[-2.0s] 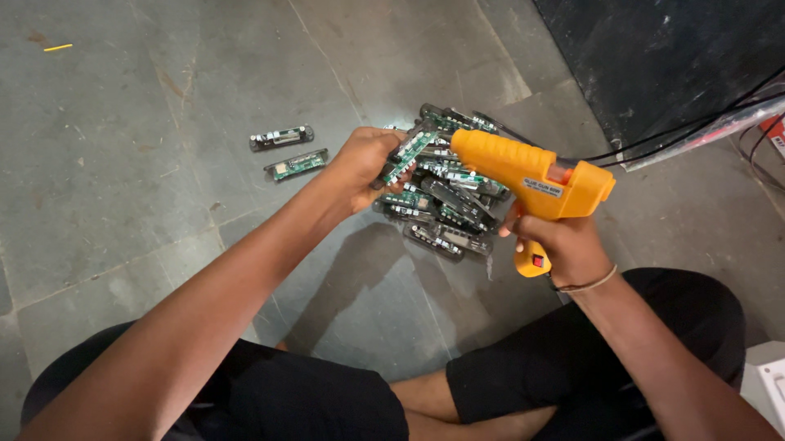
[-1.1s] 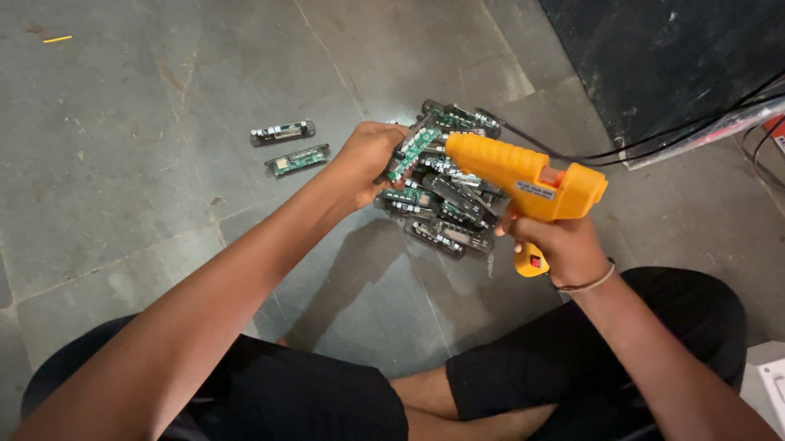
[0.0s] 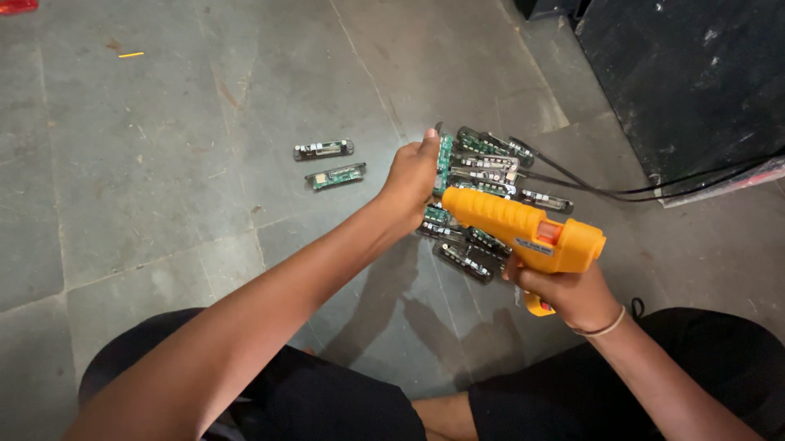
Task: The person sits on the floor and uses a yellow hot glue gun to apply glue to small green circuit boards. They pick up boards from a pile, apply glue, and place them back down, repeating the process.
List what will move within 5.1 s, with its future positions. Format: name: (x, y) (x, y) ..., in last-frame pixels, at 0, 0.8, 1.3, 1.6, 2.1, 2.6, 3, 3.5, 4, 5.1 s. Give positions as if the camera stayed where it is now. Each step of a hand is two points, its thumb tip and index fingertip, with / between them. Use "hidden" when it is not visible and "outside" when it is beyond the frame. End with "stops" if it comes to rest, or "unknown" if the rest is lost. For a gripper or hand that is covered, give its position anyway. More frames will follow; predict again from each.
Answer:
yellow hot glue gun: (529, 236) (534, 235) (532, 235) (539, 234) (538, 235) (542, 232) (544, 233) (539, 231) (583, 197) (701, 169)
green circuit board in black housing: (442, 160) (432, 158) (430, 156) (428, 154) (429, 153) (432, 154) (432, 154) (430, 151) (376, 171) (348, 205)
left hand: (432, 130)/(452, 157) (416, 131)/(440, 151) (414, 127)/(437, 149) (412, 125)/(434, 146) (412, 126)/(434, 145) (416, 127)/(436, 143) (415, 125)/(436, 141) (412, 123)/(436, 140) (376, 166)/(370, 173) (588, 286)/(584, 288)
right hand: (521, 278)/(513, 257) (522, 277)/(518, 249) (519, 274)/(517, 252) (525, 274)/(523, 256) (525, 276)/(522, 258) (527, 272)/(525, 253) (527, 274)/(525, 253) (524, 271)/(523, 247) (556, 229)/(563, 189) (659, 196)/(668, 163)

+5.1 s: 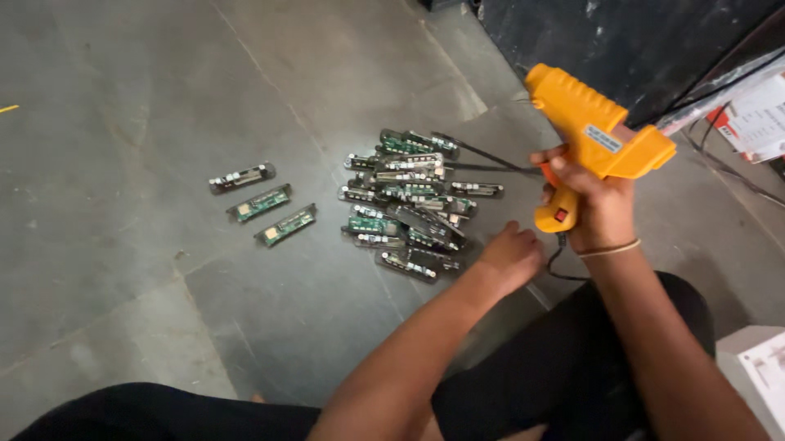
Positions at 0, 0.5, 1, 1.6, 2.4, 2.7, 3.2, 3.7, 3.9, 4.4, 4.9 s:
yellow hot glue gun: (595, 137) (632, 115) (502, 156) (463, 139) (471, 138) (465, 138) (454, 146) (442, 155) (437, 167) (435, 163) (445, 159)
translucent glue stick: hidden hidden (373, 141) (434, 259) (440, 280) (433, 283) (419, 300) (437, 315) (435, 322) (438, 312) (485, 308)
left hand: (530, 260)/(527, 262) (526, 262)/(529, 259) (336, 140)/(345, 133) (440, 281)/(444, 268) (448, 298)/(450, 284) (442, 264)/(452, 267) (439, 239)/(449, 245) (444, 243)/(458, 258) (439, 244)/(455, 259) (436, 233)/(452, 249) (450, 208)/(477, 236)
right hand: (565, 169)/(567, 136) (586, 140)/(593, 118) (475, 190)/(479, 156) (435, 181)/(458, 158) (446, 179)/(478, 158) (446, 184)/(474, 155) (447, 197)/(464, 155) (438, 202)/(453, 167) (433, 211)/(447, 179) (431, 209)/(447, 177) (448, 198)/(455, 165)

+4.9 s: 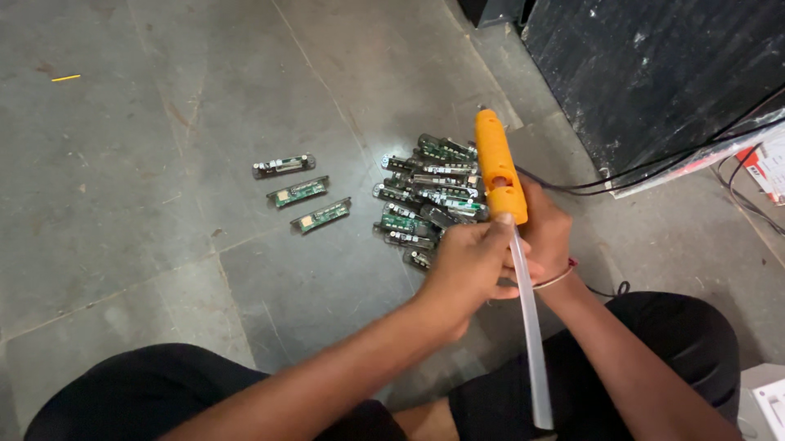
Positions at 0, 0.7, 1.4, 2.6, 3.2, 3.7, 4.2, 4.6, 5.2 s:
yellow hot glue gun: (499, 170) (549, 179) (556, 186) (556, 187) (550, 191) (551, 191) (556, 188) stops
green circuit board in black housing: (406, 224) (406, 224) (408, 223) (405, 155) (408, 140) (410, 200) (419, 211) (425, 188) (439, 153)
translucent glue stick: (531, 321) (707, 242) (713, 236) (710, 234) (706, 236) (709, 236) (713, 236) (715, 237) (716, 242)
left hand: (506, 218)/(527, 249) (375, 184)/(380, 176) (387, 214)/(393, 203) (417, 166)/(419, 155) (394, 131)/(396, 124) (388, 155)/(403, 174) (423, 192)/(418, 209) (415, 178)/(415, 195) (424, 145)/(426, 166)
right hand: (498, 209)/(509, 176) (534, 213)/(534, 172) (545, 225)/(535, 178) (545, 231)/(525, 201) (541, 233)/(519, 203) (542, 232)/(520, 204) (546, 232)/(523, 203) stops

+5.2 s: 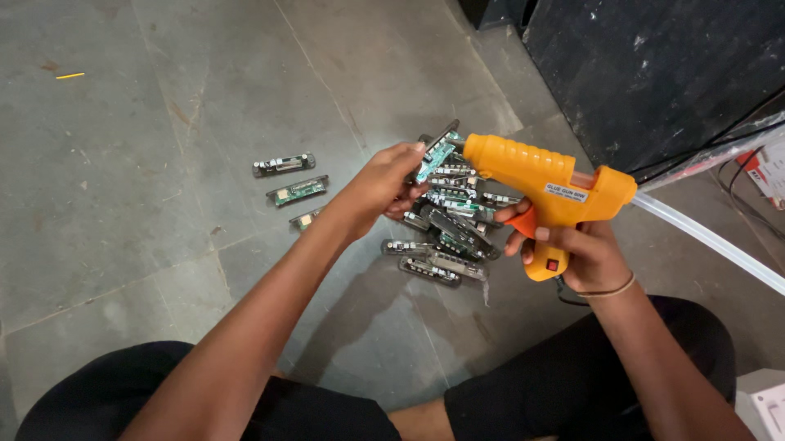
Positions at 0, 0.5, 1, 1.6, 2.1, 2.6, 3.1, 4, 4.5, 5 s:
yellow hot glue gun: (556, 189) (552, 187) (552, 185) (549, 187) (549, 187) (545, 190) (544, 192) (546, 187) (544, 198) (539, 201)
translucent glue stick: (714, 241) (711, 239) (709, 236) (707, 236) (705, 232) (701, 232) (701, 231) (703, 230) (701, 255) (699, 275)
left hand: (422, 147)/(424, 167) (422, 143)/(424, 165) (426, 139)/(429, 162) (430, 137)/(435, 158) (435, 145)/(442, 154) (430, 142)/(439, 155) stops
right hand: (542, 234)/(524, 207) (540, 233)/(523, 208) (541, 229)/(523, 205) (537, 232)/(519, 206) (539, 228)/(523, 187) (539, 234)/(523, 182) (541, 238)/(524, 183) (541, 235)/(527, 183) (526, 237)/(518, 202) (527, 241)/(520, 204)

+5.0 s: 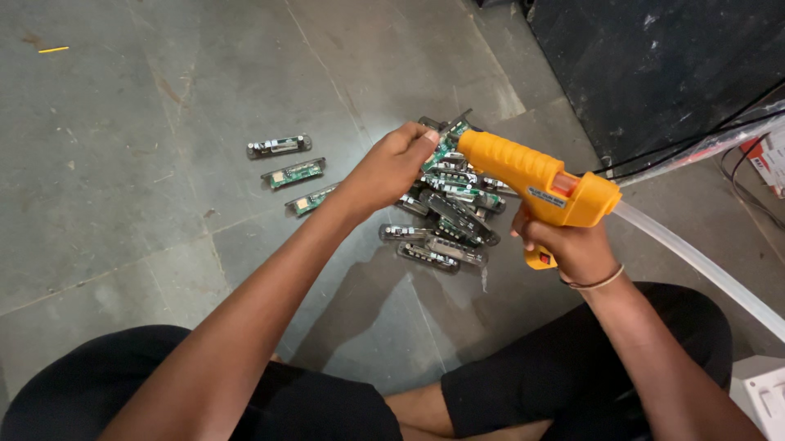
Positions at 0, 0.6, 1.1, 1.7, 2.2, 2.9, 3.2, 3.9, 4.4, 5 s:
yellow hot glue gun: (542, 189) (545, 187) (550, 184) (551, 184) (548, 186) (552, 182) (545, 189) (552, 184) stops
translucent glue stick: (704, 266) (706, 268) (708, 264) (709, 263) (707, 269) (709, 274) (705, 285) (718, 280) (723, 277) (723, 262)
right hand: (528, 229)/(522, 191) (529, 229)/(528, 195) (534, 226)/(531, 190) (535, 226)/(529, 187) (530, 226)/(530, 195) (532, 223)/(531, 194) (527, 230)/(528, 210) (534, 224)/(536, 197) (538, 221)/(540, 192) (536, 225)/(537, 182)

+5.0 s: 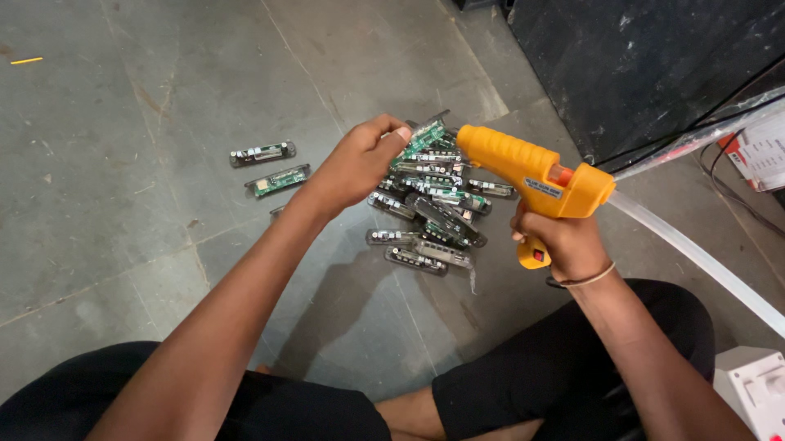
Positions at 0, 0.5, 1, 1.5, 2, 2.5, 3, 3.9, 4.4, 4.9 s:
yellow hot glue gun: (538, 183) (544, 181) (542, 179) (542, 180) (544, 182) (544, 181) (547, 181) (557, 172) (515, 201) (523, 193)
green circuit board in black housing: (421, 137) (419, 135) (417, 141) (419, 139) (418, 139) (420, 140) (419, 136) (427, 141) (413, 126) (388, 114)
translucent glue stick: (703, 257) (706, 263) (706, 261) (704, 264) (705, 264) (705, 263) (708, 263) (701, 273) (687, 273) (688, 254)
left hand: (406, 132)/(409, 138) (402, 129)/(402, 153) (399, 136)/(396, 164) (398, 134)/(395, 162) (399, 135)/(394, 162) (402, 136)/(398, 162) (399, 133)/(390, 160) (411, 136)/(414, 160) (402, 130)/(407, 147) (381, 117)/(395, 135)
right hand: (522, 225)/(522, 182) (524, 222)/(525, 183) (524, 221)/(526, 182) (525, 223)/(522, 200) (524, 225)/(525, 201) (527, 223)/(527, 195) (530, 225)/(528, 183) (535, 210)/(533, 183) (504, 239)/(493, 199) (510, 235)/(498, 206)

